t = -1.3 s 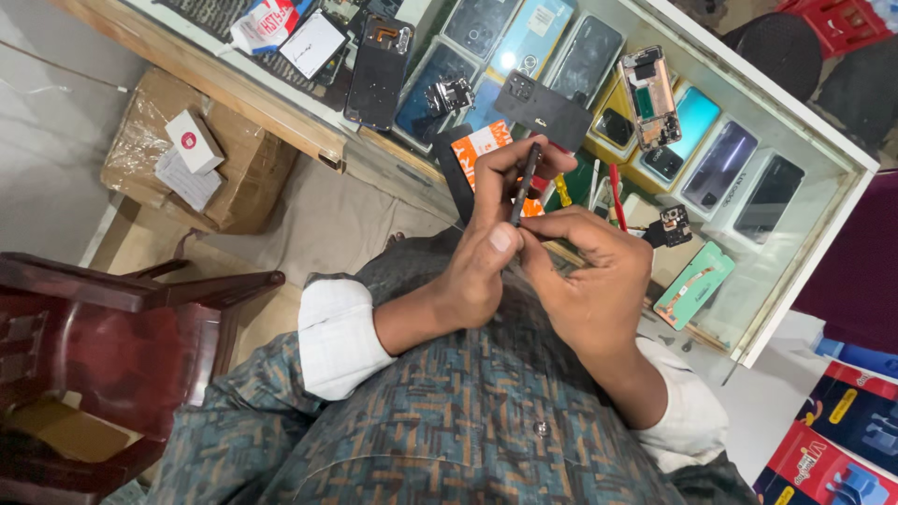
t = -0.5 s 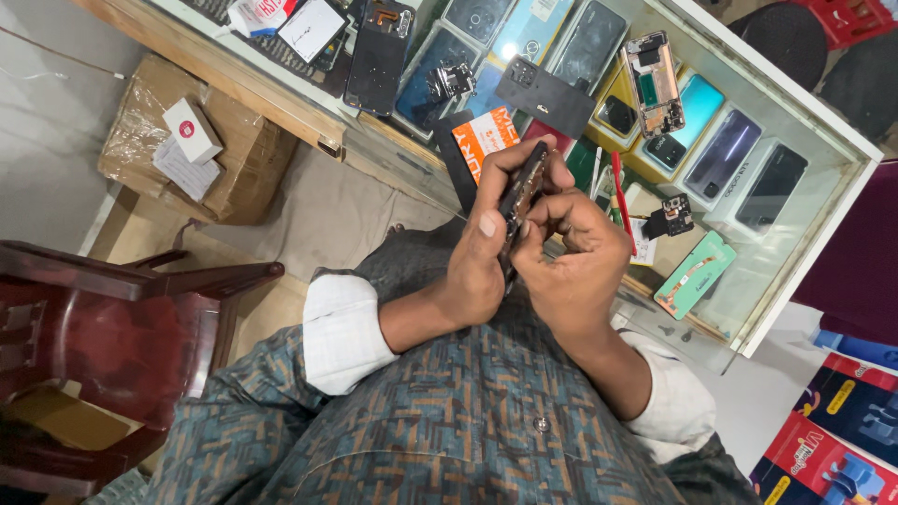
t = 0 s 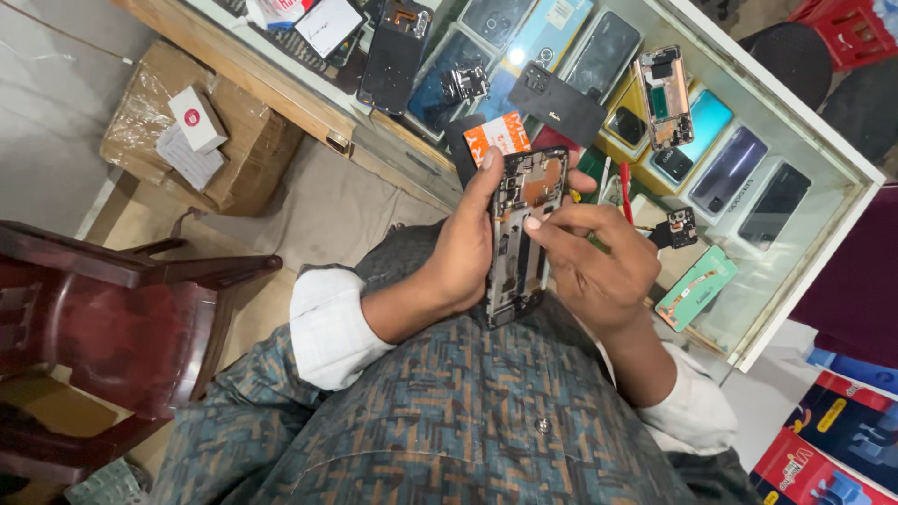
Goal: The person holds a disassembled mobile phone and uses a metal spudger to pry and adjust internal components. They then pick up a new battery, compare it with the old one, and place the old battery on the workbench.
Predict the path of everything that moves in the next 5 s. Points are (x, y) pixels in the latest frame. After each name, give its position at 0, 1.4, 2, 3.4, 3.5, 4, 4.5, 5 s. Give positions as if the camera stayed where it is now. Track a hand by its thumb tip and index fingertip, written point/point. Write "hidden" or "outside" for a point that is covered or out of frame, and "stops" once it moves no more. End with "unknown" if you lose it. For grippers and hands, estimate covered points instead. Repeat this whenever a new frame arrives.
disassembled phone with orange flex cable: (523, 236) (543, 232) (538, 237) (522, 253) (522, 262) (527, 259) (525, 262) (520, 263)
white translucent adhesive film: (535, 250) (555, 234) (551, 231) (534, 251) (534, 259) (545, 256) (545, 256) (536, 261)
left hand: (491, 154)/(571, 159) (523, 149)/(586, 167) (522, 155)/(586, 172) (498, 169)/(568, 187) (503, 183)/(570, 198) (510, 177)/(578, 196) (509, 185)/(563, 199) (503, 184)/(570, 198)
right hand: (544, 224)/(533, 220) (560, 230)/(570, 218) (562, 224)/(561, 220) (558, 246)/(546, 242) (560, 255)/(548, 252) (548, 258)/(570, 253) (554, 256)/(559, 242) (556, 243)/(552, 245)

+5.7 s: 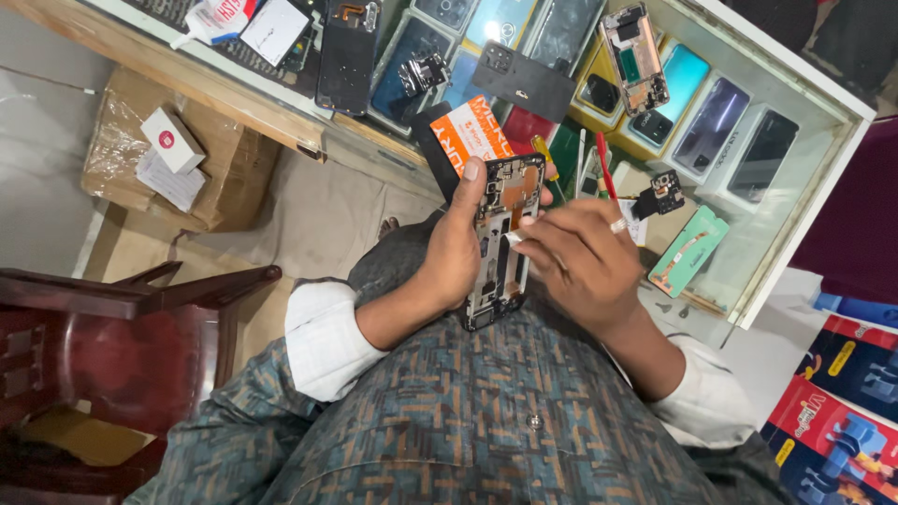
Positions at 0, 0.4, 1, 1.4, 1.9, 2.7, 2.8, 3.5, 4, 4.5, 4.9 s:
white translucent adhesive film: (516, 240) (528, 250) (529, 272) (530, 257) (515, 270) (521, 289) (519, 285) (523, 309) (535, 308) (534, 293) (525, 280)
left hand: (468, 161)/(541, 172) (484, 171)/(552, 186) (492, 162)/(562, 184) (479, 142)/(557, 164) (464, 150)/(542, 165) (462, 157)/(541, 175) (456, 154)/(539, 175) (472, 164)/(547, 177) (471, 156)/(552, 169) (456, 147)/(537, 152) (458, 139)/(538, 149)
right hand: (515, 242)/(532, 224) (533, 248)/(533, 243) (544, 291)/(536, 283) (534, 268)/(550, 257) (528, 260)/(527, 255) (542, 296)/(540, 291) (536, 285)/(532, 278) (533, 300)/(534, 283) (539, 307)/(545, 300) (537, 292)/(547, 270) (522, 267)/(522, 251)

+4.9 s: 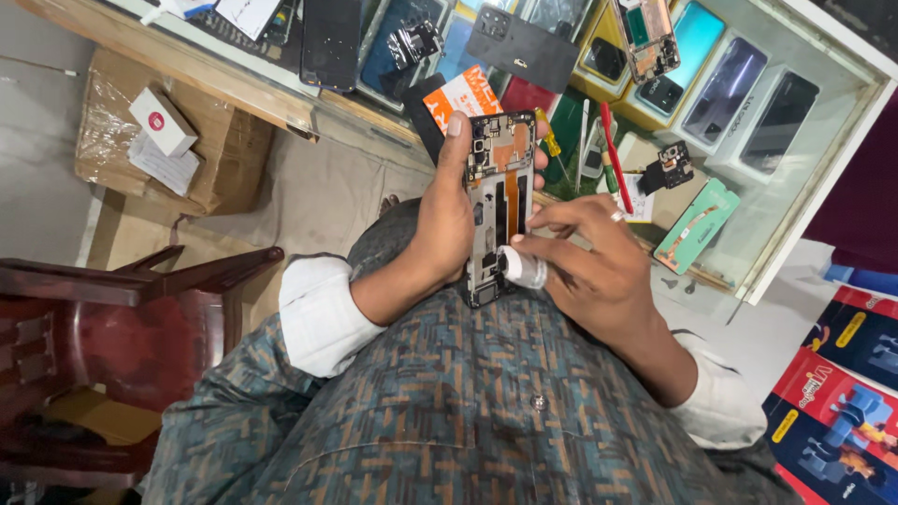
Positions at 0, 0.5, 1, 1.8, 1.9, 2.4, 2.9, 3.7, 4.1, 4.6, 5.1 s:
disassembled phone with orange flex cable: (501, 208) (502, 217) (503, 219) (479, 207) (474, 205) (483, 203) (508, 194) (508, 191) (456, 217) (488, 232) (506, 225)
white translucent adhesive film: (523, 268) (529, 299) (534, 309) (611, 279) (619, 280) (621, 300) hidden hidden hidden hidden hidden
thin metal spudger tool: (582, 142) (582, 142) (582, 142) (582, 142) (582, 142) (582, 142) (582, 142) (582, 142) (582, 142) (652, 164) (750, 196)
left hand: (450, 118)/(537, 126) (457, 127)/(542, 139) (458, 128)/(543, 140) (408, 113)/(521, 119) (400, 113)/(516, 112) (403, 105)/(535, 122) (443, 84)/(571, 115) (432, 117)/(544, 101) (374, 133)/(483, 128) (396, 169)/(504, 141) (395, 200)/(477, 137)
right hand: (521, 253)/(520, 238) (527, 278)/(532, 271) (565, 309)/(536, 281) (594, 271)/(603, 254) (600, 273)/(600, 270) (660, 291)/(613, 286) (636, 312)/(644, 316) (580, 237)/(585, 231) (592, 179)/(599, 182) (609, 139)/(621, 140) (707, 169)/(722, 167)

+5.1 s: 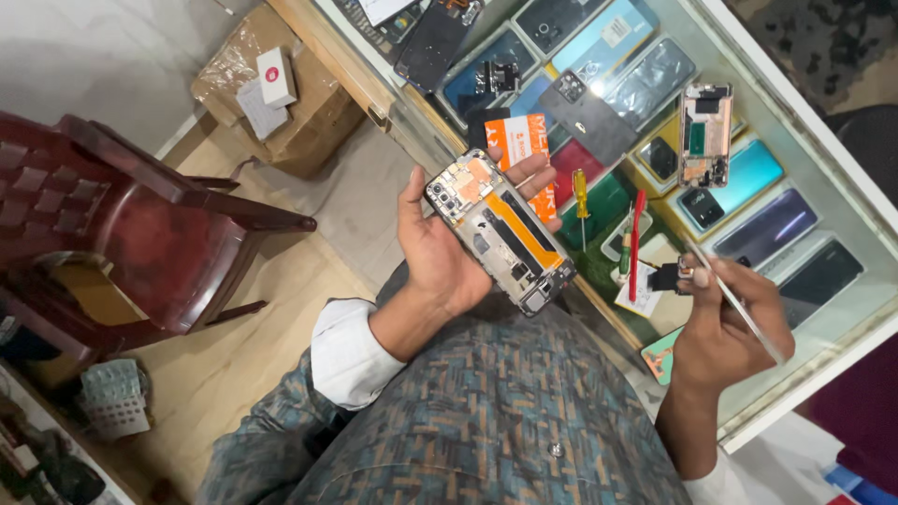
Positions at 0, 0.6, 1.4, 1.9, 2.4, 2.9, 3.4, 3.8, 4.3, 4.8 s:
disassembled phone with orange flex cable: (500, 231) (491, 197) (556, 213) (583, 214) (576, 190) (500, 132) (417, 106) (412, 109) (419, 127) (426, 138)
thin metal spudger tool: (737, 304) (753, 238) (568, 261) (579, 246) (572, 225) (510, 177) (455, 157) (442, 164) (446, 172) (446, 179)
left hand: (416, 168)/(505, 146) (400, 176)/(471, 120) (472, 235)/(521, 147) (497, 241)/(546, 150) (500, 225)/(542, 119) (429, 166)/(473, 67) (342, 131)/(404, 47) (322, 127)/(399, 48) (332, 151)/(405, 59) (337, 157)/(410, 68)
right hand: (705, 266)/(720, 269) (731, 273)/(745, 252) (590, 280)/(599, 270) (604, 273)/(611, 262) (594, 254)/(602, 242) (526, 213)/(533, 185) (494, 200)/(484, 166) (482, 209)/(470, 173) (485, 211)/(473, 184) (477, 216)/(472, 191)

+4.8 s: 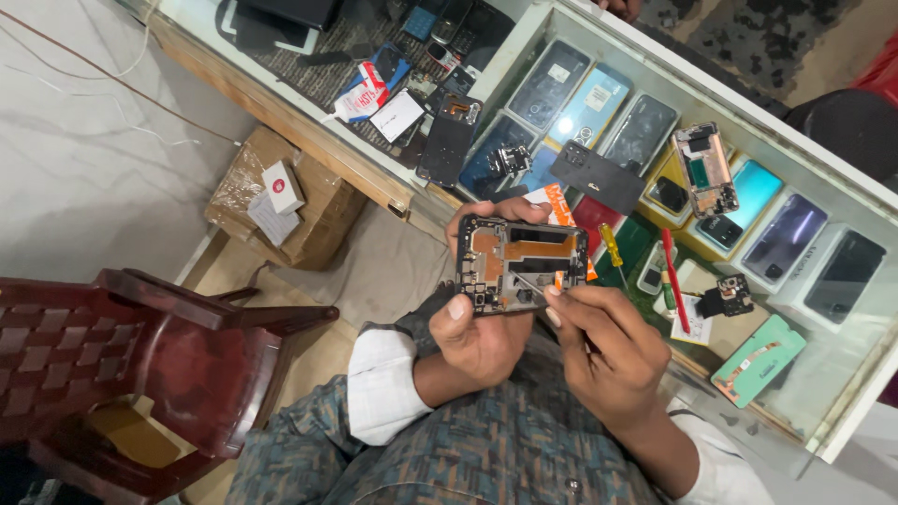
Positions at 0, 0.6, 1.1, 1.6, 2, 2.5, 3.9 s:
disassembled phone with orange flex cable: (522, 264) (523, 277) (524, 283) (527, 283) (530, 278) (546, 272) (551, 258)
thin metal spudger tool: (530, 285) (533, 295) (538, 301) (543, 298) (550, 294) (564, 292) (722, 284)
left hand: (457, 300)/(488, 206) (456, 320)/(489, 221) (451, 326)/(488, 226) (451, 331)/(485, 220) (452, 325)/(491, 215) (475, 338)/(503, 218) (462, 297)/(492, 200)
right hand: (558, 307)/(554, 289) (561, 319)/(556, 302) (564, 322)/(564, 308) (567, 321)/(570, 311) (572, 315)/(576, 302) (579, 312)/(591, 299) (686, 292)/(694, 272)

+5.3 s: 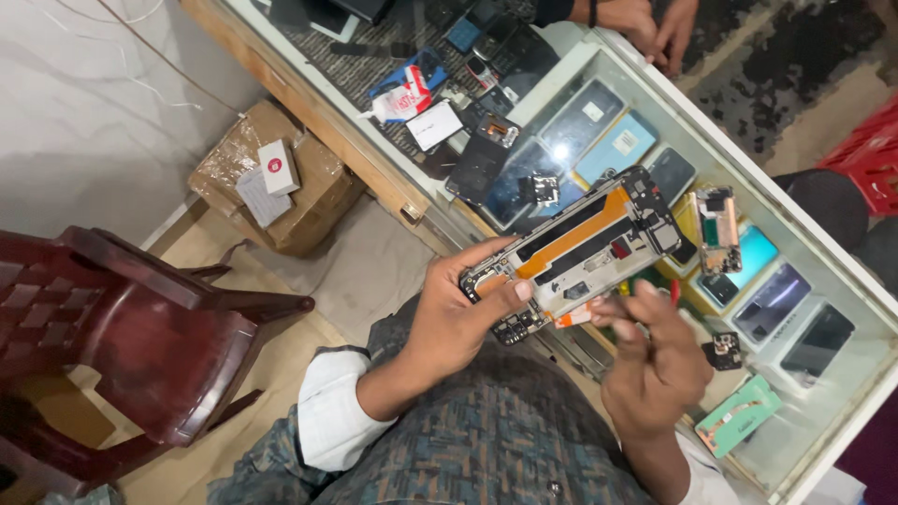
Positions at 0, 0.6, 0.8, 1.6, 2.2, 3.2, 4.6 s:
disassembled phone with orange flex cable: (571, 255) (528, 250) (550, 257) (593, 290) (605, 278) (596, 278) (608, 282)
thin metal spudger tool: (617, 311) (711, 336) (688, 344) (619, 366) (661, 336) (620, 350) (637, 321)
left hand: (529, 285)/(534, 247) (483, 271)/(497, 238) (520, 289)/(526, 243) (579, 333)/(582, 287) (588, 317)/(587, 271) (587, 317)/(588, 267) (585, 316)/(574, 275)
right hand: (627, 317)/(644, 289) (613, 296)/(628, 278) (563, 292)/(566, 277) (594, 323)/(597, 312) (608, 310)/(613, 293) (603, 312)/(606, 297) (643, 330)/(656, 311)

